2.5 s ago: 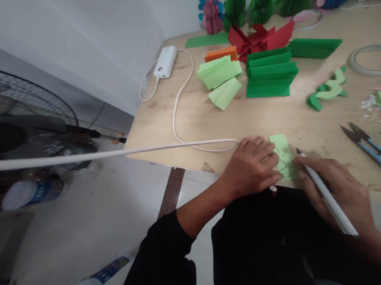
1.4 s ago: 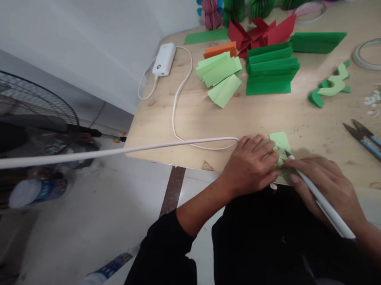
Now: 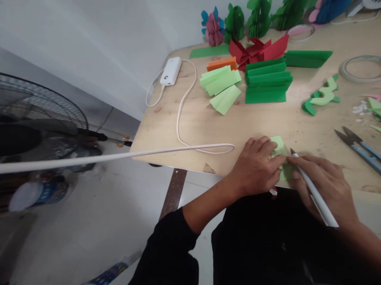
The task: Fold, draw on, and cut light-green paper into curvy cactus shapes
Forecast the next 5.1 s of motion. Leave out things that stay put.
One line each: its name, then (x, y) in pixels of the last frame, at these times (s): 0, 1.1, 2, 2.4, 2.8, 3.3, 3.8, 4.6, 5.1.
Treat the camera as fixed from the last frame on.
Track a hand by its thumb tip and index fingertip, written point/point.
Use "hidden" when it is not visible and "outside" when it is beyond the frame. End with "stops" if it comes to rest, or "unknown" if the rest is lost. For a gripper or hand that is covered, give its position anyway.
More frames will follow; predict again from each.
white marker pen: (314, 190) (314, 190) (330, 185) (329, 186) (325, 187) stops
left hand: (279, 169)/(280, 161) (264, 166)/(268, 158) (274, 200)/(283, 178) stops
right hand: (295, 175)/(288, 154) (295, 174)/(286, 156) (299, 176)/(293, 170) (296, 175)/(298, 176) (293, 175)/(294, 175) stops

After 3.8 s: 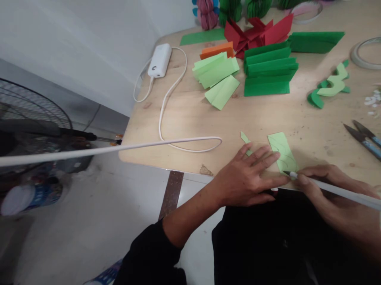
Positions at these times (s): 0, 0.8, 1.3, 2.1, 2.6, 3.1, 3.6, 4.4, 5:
white marker pen: (336, 190) (336, 191) (337, 191) (339, 192) (339, 191) (340, 191) (341, 190) (346, 186) (348, 213)
right hand: (298, 176)/(300, 176) (299, 176)/(299, 176) (300, 176)/(300, 176) (301, 175)/(302, 176) (301, 176)/(302, 176) (303, 175)/(304, 175) (304, 174)/(306, 173) (312, 171)/(308, 164) (306, 178)/(298, 167)

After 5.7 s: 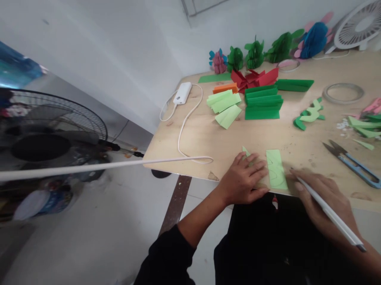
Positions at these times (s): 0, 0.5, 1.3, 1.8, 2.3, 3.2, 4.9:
white marker pen: (327, 211) (315, 206) (298, 203) (295, 196) (312, 183) (364, 142) (364, 142)
folded light-green paper strip: (276, 169) (277, 170) (276, 171) (274, 166) (275, 165) (275, 163) (304, 182)
curvy light-green paper template: (247, 154) (247, 154) (247, 154) (255, 161) (254, 159) (253, 156) (256, 161)
left hand: (269, 191)/(267, 173) (253, 172)/(255, 171) (245, 164)/(248, 164) (251, 167)/(254, 168) (269, 171)/(267, 164) (273, 180)/(270, 184) (306, 174)/(293, 181)
right hand: (298, 185)/(289, 173) (294, 185)/(287, 170) (279, 188)/(282, 171) (281, 183)/(280, 168) (300, 171)/(296, 155) (314, 159)/(299, 152) (324, 192)/(302, 193)

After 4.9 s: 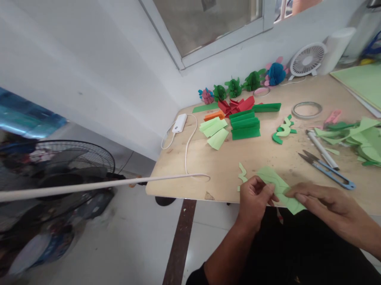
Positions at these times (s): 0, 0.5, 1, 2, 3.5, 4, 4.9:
folded light-green paper strip: (281, 190) (271, 177) (269, 177) (273, 175) (269, 171) stops
blue thread snips: (326, 169) (322, 167) (321, 165) (310, 183) (297, 196) stops
left hand: (279, 182)/(274, 190) (269, 171)/(266, 181) (267, 172)/(266, 179) (270, 171)/(273, 177) (284, 171)/(289, 176) (285, 168)/(289, 175) (284, 167)/(289, 176)
right hand: (294, 197)/(283, 201) (324, 173)/(322, 167) (323, 168)/(320, 164) (292, 178)/(306, 193) (302, 181)/(299, 212) (298, 181)/(299, 210) (298, 181)/(300, 212)

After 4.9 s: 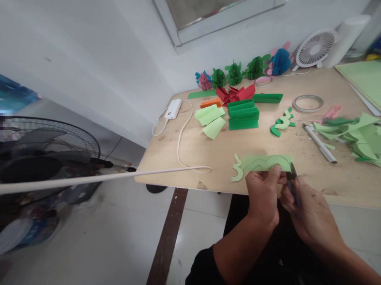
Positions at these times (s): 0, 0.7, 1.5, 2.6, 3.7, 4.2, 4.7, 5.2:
left hand: (284, 159)/(287, 169) (285, 158)/(285, 171) (280, 159)/(275, 173) (284, 164)/(281, 175) (282, 166)/(279, 176) (281, 167)/(278, 175) (281, 166)/(277, 175) (280, 165)/(274, 173)
right hand: (296, 174)/(293, 204) (293, 175)/(294, 204) (289, 179)/(290, 208) (289, 179)/(290, 207) (289, 179)/(290, 208) stops

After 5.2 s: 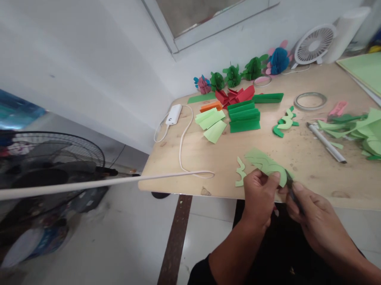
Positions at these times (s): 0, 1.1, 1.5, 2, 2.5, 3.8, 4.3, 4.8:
left hand: (285, 168)/(280, 177) (283, 171)/(278, 177) (283, 171)/(279, 178) (283, 172)/(279, 178) (284, 171)/(280, 180) (284, 172)/(276, 185) stops
right hand: (293, 183)/(299, 211) (290, 182)/(293, 205) (290, 182)/(296, 211) (291, 183)/(296, 209) (290, 182)/(299, 212) (290, 183)/(299, 213) stops

